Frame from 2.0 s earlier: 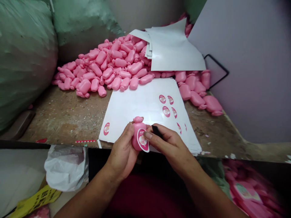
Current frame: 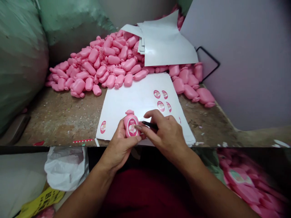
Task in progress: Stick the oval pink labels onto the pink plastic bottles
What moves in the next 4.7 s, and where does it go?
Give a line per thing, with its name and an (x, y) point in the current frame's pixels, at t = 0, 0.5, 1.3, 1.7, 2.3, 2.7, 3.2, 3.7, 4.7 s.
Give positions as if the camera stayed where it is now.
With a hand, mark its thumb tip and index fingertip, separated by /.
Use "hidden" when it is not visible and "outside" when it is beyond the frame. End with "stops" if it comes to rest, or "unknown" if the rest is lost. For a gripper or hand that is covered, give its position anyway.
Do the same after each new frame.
black tweezers: (151, 125) (156, 119) (143, 140) (142, 140) (152, 139) (149, 139) (153, 138) (157, 138) (153, 134)
left hand: (145, 136)/(135, 114) (124, 117)/(137, 117) (125, 118)/(132, 114) (124, 118)/(132, 114) (124, 117)/(131, 115) (126, 118)/(132, 115) (127, 118)/(133, 116) (132, 117)/(134, 114) (130, 121)/(132, 115)
right hand: (139, 123)/(143, 121) (144, 119)/(145, 121) (141, 141)/(137, 137) (140, 140)/(135, 136) (142, 139)/(135, 137) (143, 141)/(137, 135) (144, 137)/(137, 136) (144, 136)/(141, 136) (151, 132)/(142, 134)

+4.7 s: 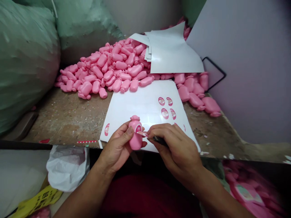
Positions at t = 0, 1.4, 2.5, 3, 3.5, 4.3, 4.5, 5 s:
pink plastic bottle: (135, 134) (145, 132) (143, 133) (140, 129) (128, 127) (128, 128) (129, 129) (138, 135)
oval pink label: (140, 131) (153, 142) (146, 136) (147, 133) (144, 133) (151, 138) (155, 135) (143, 139)
black tweezers: (159, 140) (164, 134) (160, 138) (160, 134) (158, 139) (174, 135) (178, 128) (161, 130)
left hand: (137, 126)/(138, 120) (145, 137)/(146, 120) (140, 126)/(143, 120) (135, 122)/(139, 116) (143, 129)/(131, 115) (144, 132)/(130, 117) (139, 125)/(132, 117) (126, 118)/(141, 120)
right hand: (156, 137)/(148, 139) (148, 137)/(151, 145) (146, 134)/(149, 143) (146, 130)/(150, 140) (146, 135)/(145, 140) (153, 133)/(157, 141) (157, 129)/(159, 137) (145, 132)/(146, 138)

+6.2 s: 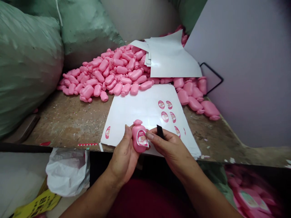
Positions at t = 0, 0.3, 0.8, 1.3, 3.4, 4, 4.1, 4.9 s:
pink plastic bottle: (104, 96) (104, 96) (104, 96) (104, 96) (104, 96) (106, 101) (130, 117) (169, 146)
black tweezers: (160, 131) (160, 132) (160, 132) (162, 131) (181, 127) (185, 128) (182, 127) (178, 127)
left hand: (126, 123)/(141, 122) (129, 124)/(142, 122) (139, 128)/(142, 123) (148, 134)/(144, 121) (87, 109)/(88, 103) (114, 106)/(111, 98) (134, 120)/(135, 114) (160, 145)/(165, 147)
right hand: (145, 132)/(145, 138) (144, 132)/(145, 138) (145, 132)/(145, 138) (147, 131)/(148, 136) (165, 125)/(167, 125) (178, 126)/(173, 124) (176, 125)/(172, 124) (173, 124)/(171, 126)

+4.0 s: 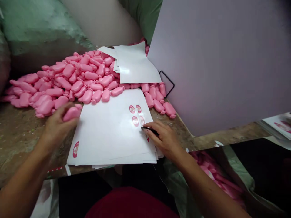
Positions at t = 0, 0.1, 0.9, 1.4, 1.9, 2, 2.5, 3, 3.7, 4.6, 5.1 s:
pink plastic bottle: (72, 113) (100, 128) (140, 150) (140, 150) (140, 150) (140, 150) (140, 150) (140, 150) (118, 135) (113, 149) (114, 150)
oval pink label: (135, 121) (135, 121) (135, 121) (135, 121) (135, 121) (135, 121) (135, 121) (135, 121) (131, 120) (120, 156) (117, 154)
black tweezers: (151, 130) (150, 130) (147, 130) (146, 130) (147, 129) (147, 129) (145, 128) (149, 129) (145, 128) (132, 144) (129, 143)
left hand: (81, 117)/(78, 108) (103, 131)/(105, 124) (132, 152)/(137, 153) (132, 152)/(136, 153) (132, 152)/(137, 152) (132, 152)/(138, 152) (131, 151)/(137, 152) (132, 152)/(138, 151) (130, 144)/(132, 137) (106, 136)/(116, 134) (108, 138)/(116, 134)
right hand: (146, 129)/(143, 128) (145, 129)/(142, 128) (142, 128)/(141, 129) (141, 128)/(139, 129) (143, 129)/(142, 129) (142, 128)/(141, 129) (143, 127)/(138, 126) (143, 128)/(141, 128) (146, 128)/(137, 125) (120, 145)/(125, 152) (118, 144)/(124, 152)

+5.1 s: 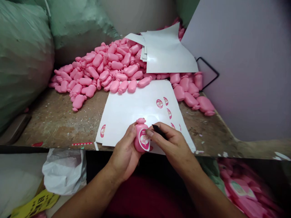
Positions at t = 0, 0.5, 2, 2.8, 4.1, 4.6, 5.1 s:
pink plastic bottle: (141, 136) (142, 136) (142, 136) (141, 136) (107, 143) hidden hidden
oval pink label: (144, 140) (145, 141) (144, 140) (144, 138) (106, 146) hidden hidden
black tweezers: (159, 131) (160, 132) (159, 131) (157, 132) (169, 127) (164, 130) (159, 132)
left hand: (136, 123)/(143, 121) (136, 123)/(144, 122) (136, 124)/(144, 122) (147, 133)/(146, 123) (113, 155)/(113, 136) (71, 116)/(68, 114) (86, 101)/(77, 99)
right hand: (146, 130)/(151, 139) (147, 131)/(151, 139) (146, 131)/(151, 139) (146, 130)/(148, 137) (152, 127)/(156, 132) unknown

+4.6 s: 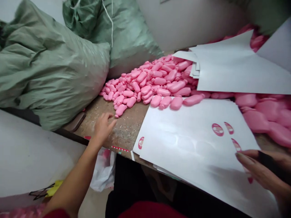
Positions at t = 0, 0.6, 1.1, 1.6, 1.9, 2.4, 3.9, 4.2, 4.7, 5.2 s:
pink plastic bottle: (121, 110) (130, 109) (225, 169) (225, 170) (225, 170) (222, 157) (199, 163) (200, 165) (199, 164) (180, 149)
oval pink label: (218, 130) (218, 130) (218, 130) (218, 130) (226, 136) outside (231, 183) (227, 180) (220, 175) (225, 178)
black tweezers: (231, 168) (218, 167) (245, 153) (238, 152) (236, 152) outside (233, 170) (232, 169) (226, 165) (234, 169)
white label backing sheet: (189, 139) (189, 139) (181, 137) (187, 138) stops
left hand: (114, 122)/(111, 119) (132, 112)/(124, 109) (208, 170)/(219, 172) (210, 168)/(218, 169) (209, 168)/(215, 172) (230, 172)/(236, 159) (187, 143)/(196, 144) (186, 142)/(200, 144) (185, 142)/(198, 144) (205, 159)/(179, 133)

